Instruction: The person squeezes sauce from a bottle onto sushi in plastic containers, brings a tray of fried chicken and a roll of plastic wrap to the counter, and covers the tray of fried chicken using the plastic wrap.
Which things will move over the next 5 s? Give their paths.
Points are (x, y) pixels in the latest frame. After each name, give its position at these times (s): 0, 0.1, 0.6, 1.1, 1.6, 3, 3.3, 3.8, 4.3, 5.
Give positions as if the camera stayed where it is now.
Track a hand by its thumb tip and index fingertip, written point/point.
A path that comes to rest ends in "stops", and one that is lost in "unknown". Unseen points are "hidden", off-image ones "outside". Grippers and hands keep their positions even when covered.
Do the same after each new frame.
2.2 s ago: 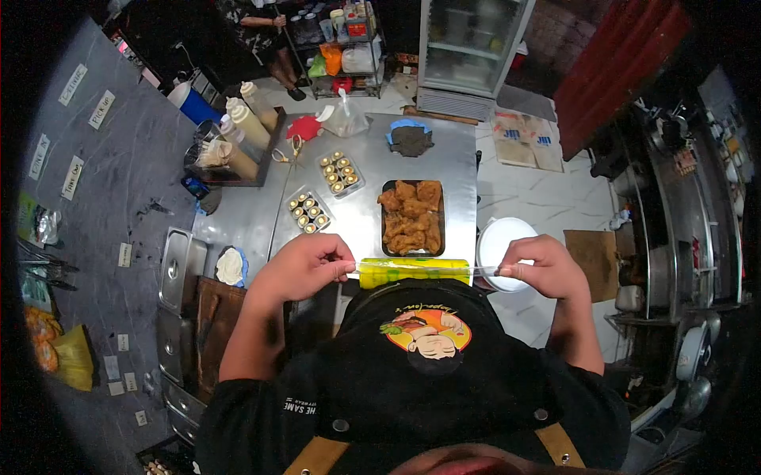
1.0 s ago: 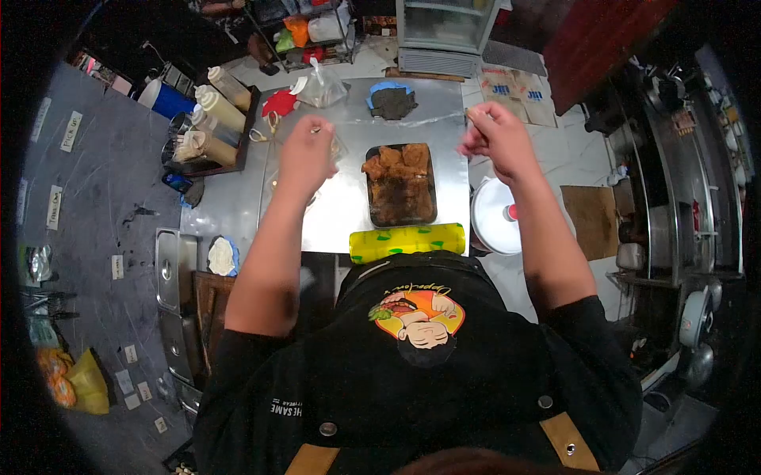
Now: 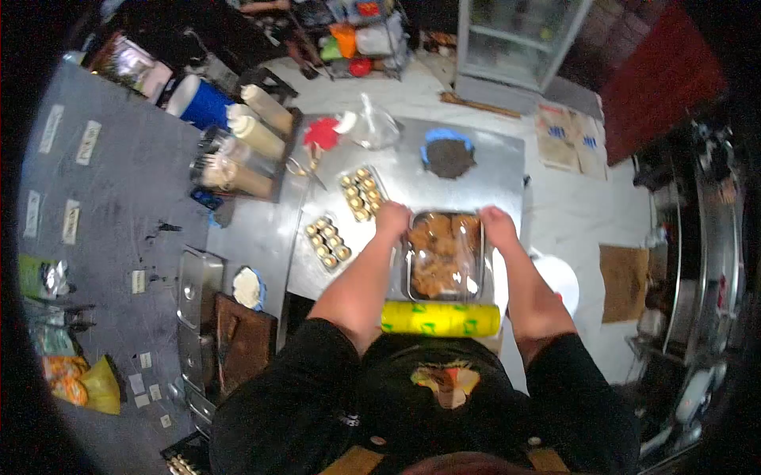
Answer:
black tray of fried chicken: (445, 255) (445, 255) (446, 256) (447, 257) (449, 261) (473, 276) (467, 282) (464, 315) (469, 337) (464, 313)
yellow roll of plastic wrap: (440, 318) (440, 318) (440, 318) (440, 318) (440, 318) (440, 304) (438, 307) (440, 312) (438, 311) (457, 221)
left hand: (410, 209)/(402, 214) (407, 206)/(402, 212) (419, 213)/(415, 224) (423, 209)/(425, 228) (428, 212)/(437, 212) (427, 195)/(438, 198) (422, 188)/(433, 192) (404, 186)/(420, 197) (393, 189)/(413, 202) (432, 235)/(439, 242)
right hand: (480, 207)/(479, 211) (481, 211)/(480, 216) (481, 233)/(482, 230) (483, 235)/(479, 242) (488, 231)/(484, 223) (501, 290)/(499, 293) (495, 289)/(485, 294) (495, 298)/(480, 296) (486, 292)/(474, 289) (505, 205)/(497, 208)

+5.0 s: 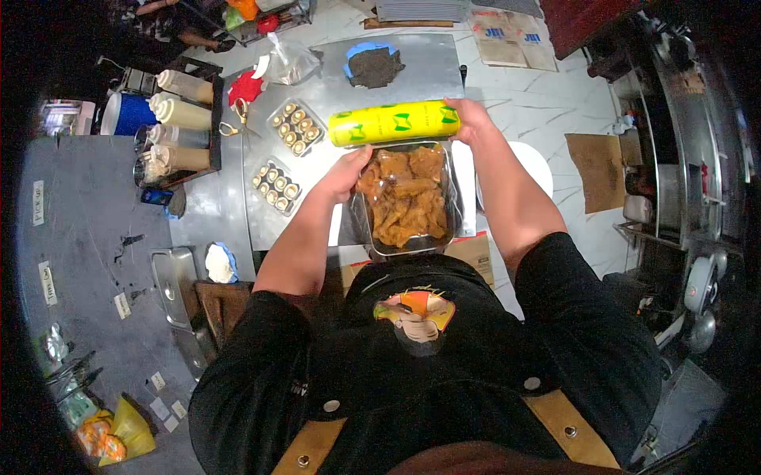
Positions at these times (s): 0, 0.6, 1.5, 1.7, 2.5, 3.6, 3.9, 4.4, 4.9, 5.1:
black tray of fried chicken: (407, 196) (324, 210) (331, 215) stops
yellow roll of plastic wrap: (395, 122) (389, 118) (386, 119) (384, 117) (366, 72) (386, 141) (390, 147) (391, 151) (395, 177) (396, 191)
left hand: (370, 142)/(383, 149) (362, 141)/(378, 140) (324, 149)/(325, 144) (331, 142)/(326, 133) (301, 74)/(308, 81) (343, 190)/(338, 182) (334, 176)/(334, 175) (323, 156)/(328, 156) (326, 180)/(330, 180) (328, 192)/(332, 196)
right hand: (443, 95)/(435, 101) (456, 88)/(442, 91) (451, 87)/(437, 93) (449, 83)/(436, 92) (428, 44)/(433, 47) (437, 104)/(443, 111) (445, 119)/(447, 123) (455, 135)/(456, 140) (462, 165)/(462, 170) (460, 181)/(465, 190)

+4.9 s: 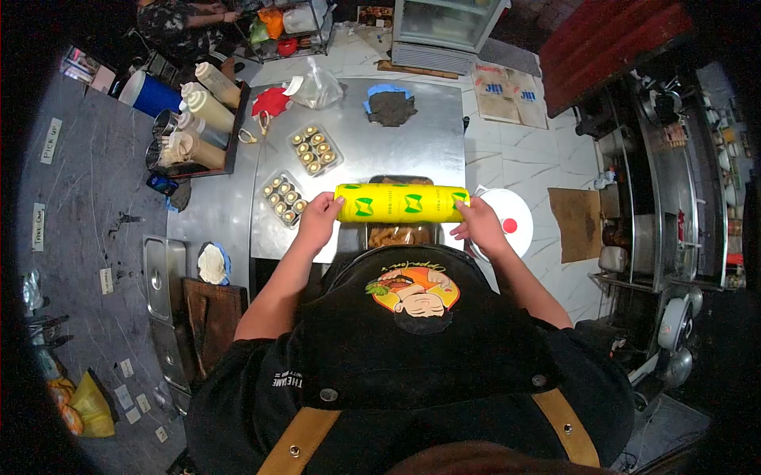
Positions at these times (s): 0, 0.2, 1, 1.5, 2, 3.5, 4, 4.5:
black tray of fried chicken: (401, 226) (401, 226) (401, 226) (401, 226) (406, 217) (392, 196) stops
yellow roll of plastic wrap: (402, 203) (400, 216) (401, 233) (402, 230) (402, 228) (400, 249) (399, 252) (402, 256)
left hand: (342, 196)/(344, 198) (341, 208)/(343, 213) (348, 224)/(350, 228) (351, 216)/(358, 214) (347, 209)/(356, 213) (349, 223)/(354, 235) (349, 228)/(356, 239) (350, 236)/(361, 245)
right hand: (460, 198)/(459, 203) (457, 212)/(459, 221) (455, 235)/(458, 235) (463, 248)/(454, 249) (395, 260)/(384, 269) (402, 253)/(398, 243) (423, 266)/(418, 264) (465, 259)/(459, 260)

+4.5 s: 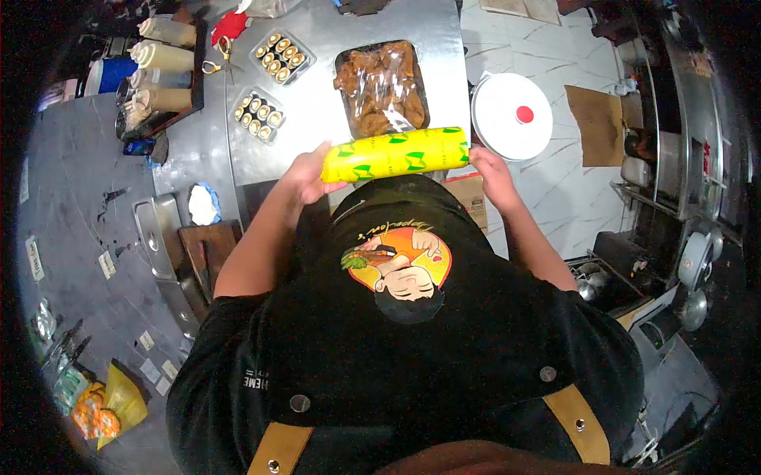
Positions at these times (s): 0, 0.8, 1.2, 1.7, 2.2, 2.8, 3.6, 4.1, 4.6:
left hand: (330, 140)/(345, 148) (337, 150)/(344, 150) (329, 146)/(335, 154) (327, 139)/(332, 146) (325, 147)/(333, 150) (330, 161)/(341, 158) (334, 148)/(338, 155) (328, 144)/(333, 149) (321, 139)/(331, 145)
right hand: (472, 154)/(466, 155) (456, 162)/(450, 166) (454, 169)/(451, 174) (462, 161)/(453, 164) (477, 144)/(479, 156) (479, 131)/(467, 128) (473, 130)/(474, 151) (414, 129)/(414, 138) (420, 113)/(423, 118)

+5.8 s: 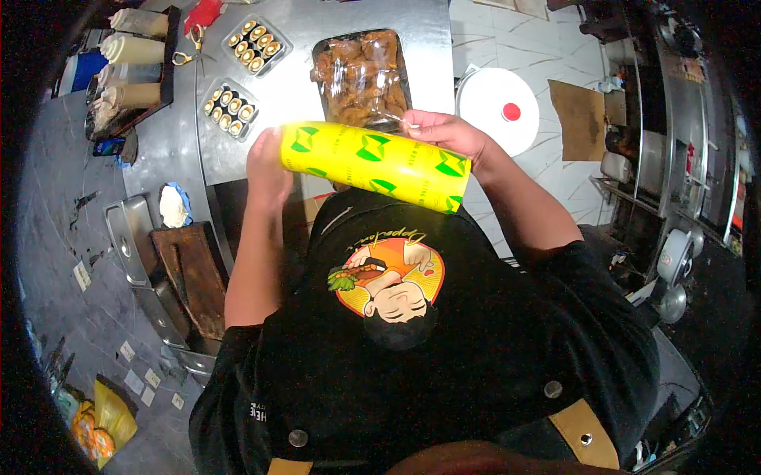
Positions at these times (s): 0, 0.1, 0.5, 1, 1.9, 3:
yellow roll of plastic wrap: (375, 164) (375, 164) (372, 164) (373, 161) (374, 170) (368, 186)
left hand: (275, 125)/(291, 123) (275, 125)/(291, 122) (276, 127)/(290, 125) (273, 127)/(291, 123) (281, 134)/(294, 134) (265, 160)/(280, 160)
right hand: (410, 127)/(405, 128) (411, 127)/(407, 129) (409, 120)/(407, 125) (407, 122)/(406, 129) (407, 143)/(403, 149) (395, 145)/(394, 151)

